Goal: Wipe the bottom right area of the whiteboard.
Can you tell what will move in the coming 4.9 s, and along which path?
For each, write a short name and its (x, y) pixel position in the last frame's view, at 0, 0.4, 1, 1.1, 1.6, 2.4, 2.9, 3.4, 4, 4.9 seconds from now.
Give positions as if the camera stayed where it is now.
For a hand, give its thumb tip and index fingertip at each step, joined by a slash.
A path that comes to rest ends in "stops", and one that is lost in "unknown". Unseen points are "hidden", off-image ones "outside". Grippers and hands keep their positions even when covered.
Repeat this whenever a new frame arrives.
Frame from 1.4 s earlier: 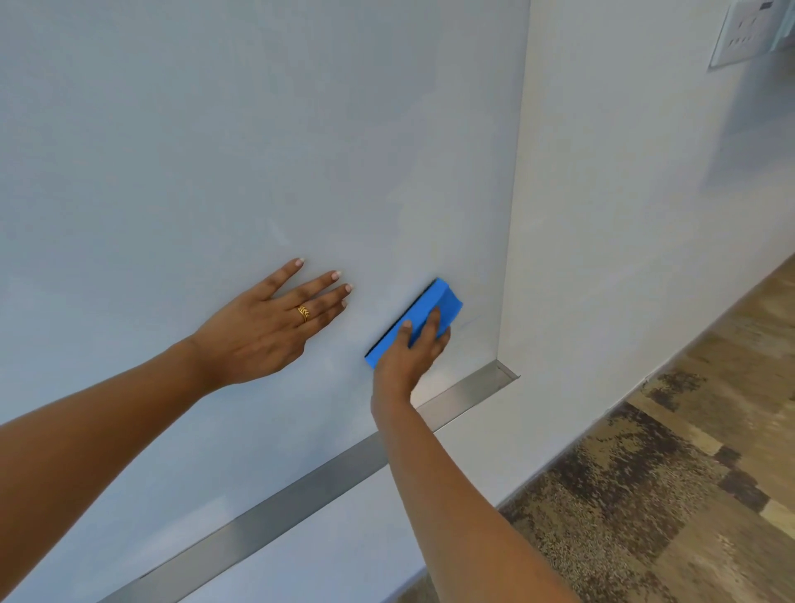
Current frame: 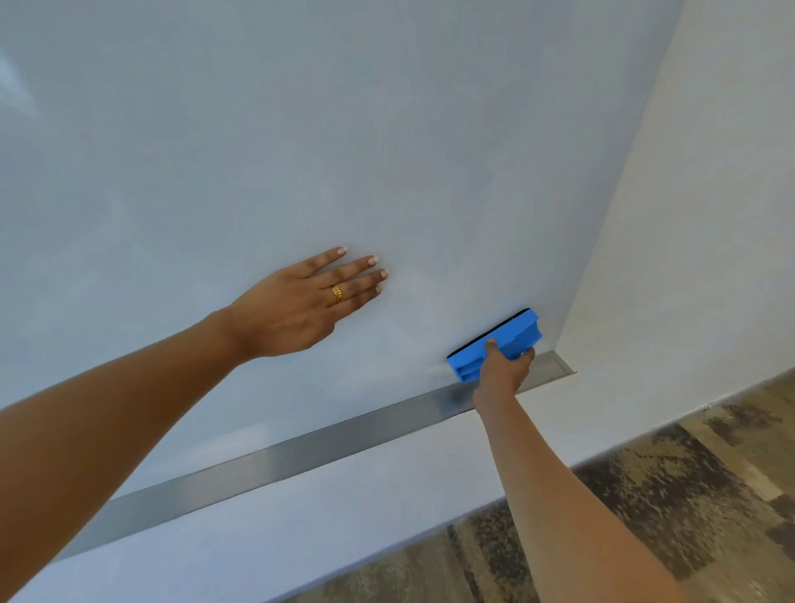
blue whiteboard eraser: (494, 344) (412, 361) (247, 422) (218, 430) (75, 471) outside outside outside outside outside
left hand: (338, 301)/(374, 274) (204, 345)/(251, 310) (18, 436)/(75, 396) (8, 444)/(69, 402) outside/(23, 433) outside outside outside outside outside
right hand: (489, 340)/(523, 343) (392, 363)/(437, 357) (212, 434)/(274, 416) (181, 445)/(245, 422) (49, 508)/(100, 447) outside outside outside outside outside

